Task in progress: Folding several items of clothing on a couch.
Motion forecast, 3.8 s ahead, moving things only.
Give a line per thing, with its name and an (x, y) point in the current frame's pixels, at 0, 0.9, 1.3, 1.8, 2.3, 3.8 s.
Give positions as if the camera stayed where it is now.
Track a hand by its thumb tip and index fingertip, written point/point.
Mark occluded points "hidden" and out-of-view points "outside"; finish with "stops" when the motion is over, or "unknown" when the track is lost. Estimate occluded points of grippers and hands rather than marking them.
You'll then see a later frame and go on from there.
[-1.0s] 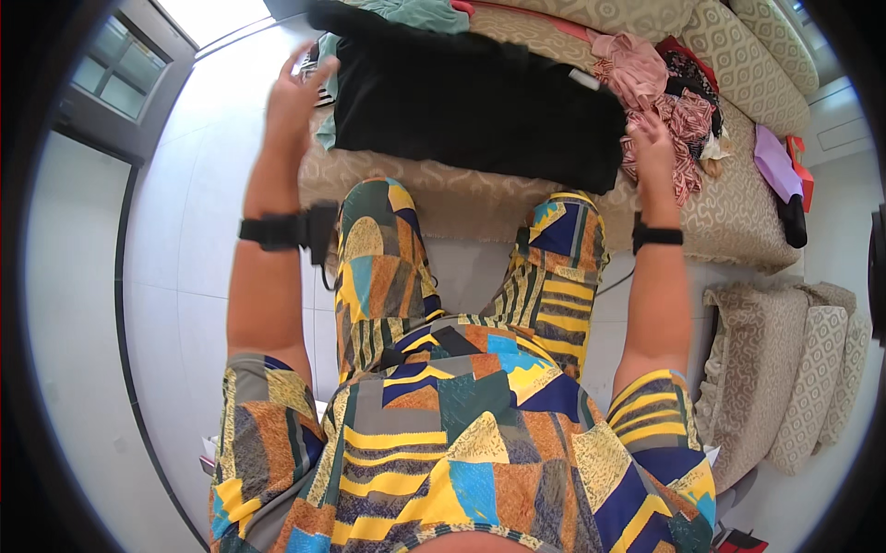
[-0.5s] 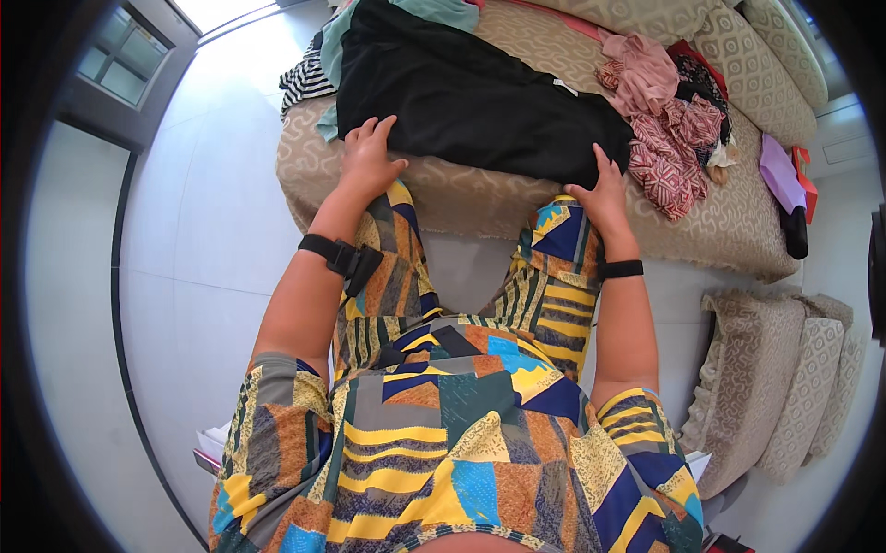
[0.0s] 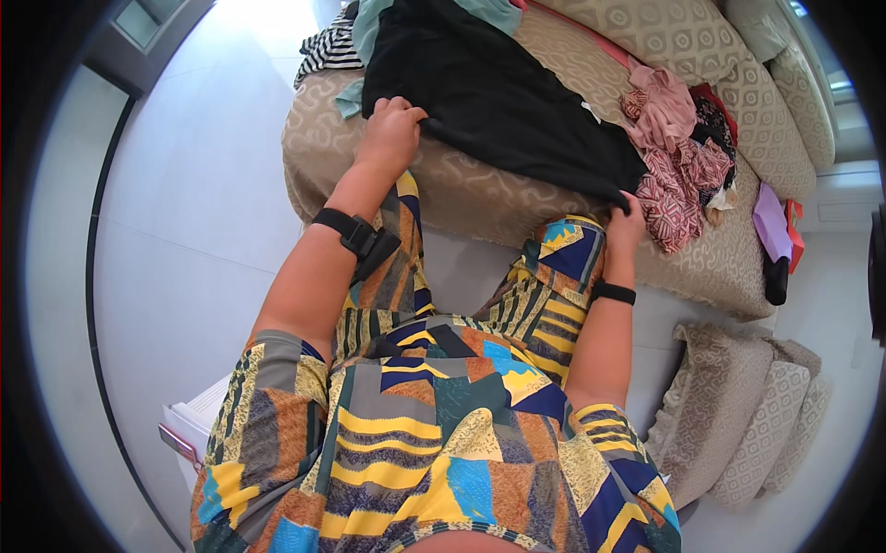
black garment: (491, 100) (491, 104) (498, 104) (506, 149) (503, 131) (449, 183)
left hand: (411, 127)/(422, 117) (454, 158)/(465, 147) (463, 144)/(460, 132) (473, 139)/(454, 141) (467, 162)/(488, 108) (434, 137)/(459, 134)
right hand: (610, 205)/(614, 193) (472, 186)/(489, 129) (503, 177)/(505, 137) (542, 177)/(539, 152) (515, 183)/(533, 132) (493, 217)/(494, 152)

